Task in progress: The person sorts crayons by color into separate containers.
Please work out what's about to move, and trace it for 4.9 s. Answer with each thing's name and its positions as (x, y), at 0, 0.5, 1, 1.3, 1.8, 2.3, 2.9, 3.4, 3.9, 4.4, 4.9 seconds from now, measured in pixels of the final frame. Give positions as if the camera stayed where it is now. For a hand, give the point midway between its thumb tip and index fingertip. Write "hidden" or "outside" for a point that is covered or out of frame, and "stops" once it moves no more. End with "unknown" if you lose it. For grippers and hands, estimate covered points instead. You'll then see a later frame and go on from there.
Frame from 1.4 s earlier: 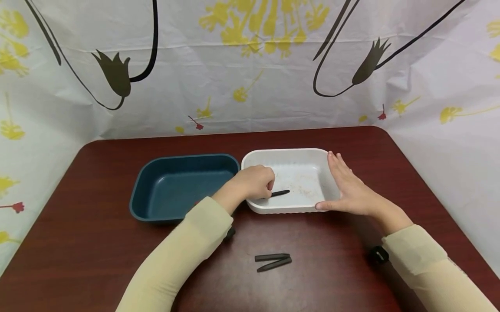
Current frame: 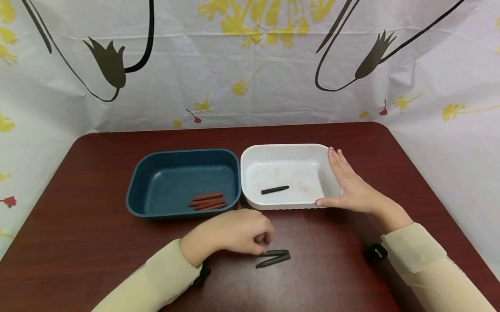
black crayon: (273, 253) (273, 253) (272, 252) (272, 248) (280, 232) (281, 207) (278, 192) (275, 200) stops
left hand: (271, 248) (269, 253) (267, 254) (266, 250) (273, 234) (277, 209) (275, 196) (275, 193) (275, 196) (277, 212) (280, 237)

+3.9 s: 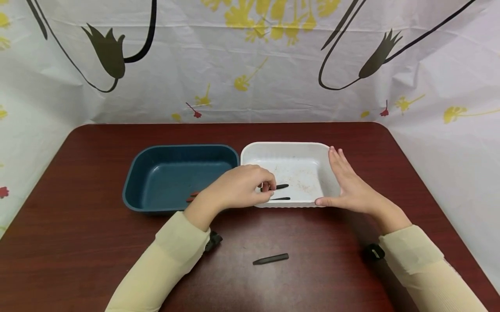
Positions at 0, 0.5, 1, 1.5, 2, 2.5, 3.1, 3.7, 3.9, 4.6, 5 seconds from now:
black crayon: (271, 259) (271, 259) (271, 259) (271, 259) (272, 258) (272, 260) (272, 247) (274, 228) (273, 214) (268, 186) (268, 175)
left hand: (276, 194) (278, 211) (280, 235) (275, 250) (271, 262) (266, 258) (263, 246) (264, 227) (264, 216) (263, 190) (265, 181)

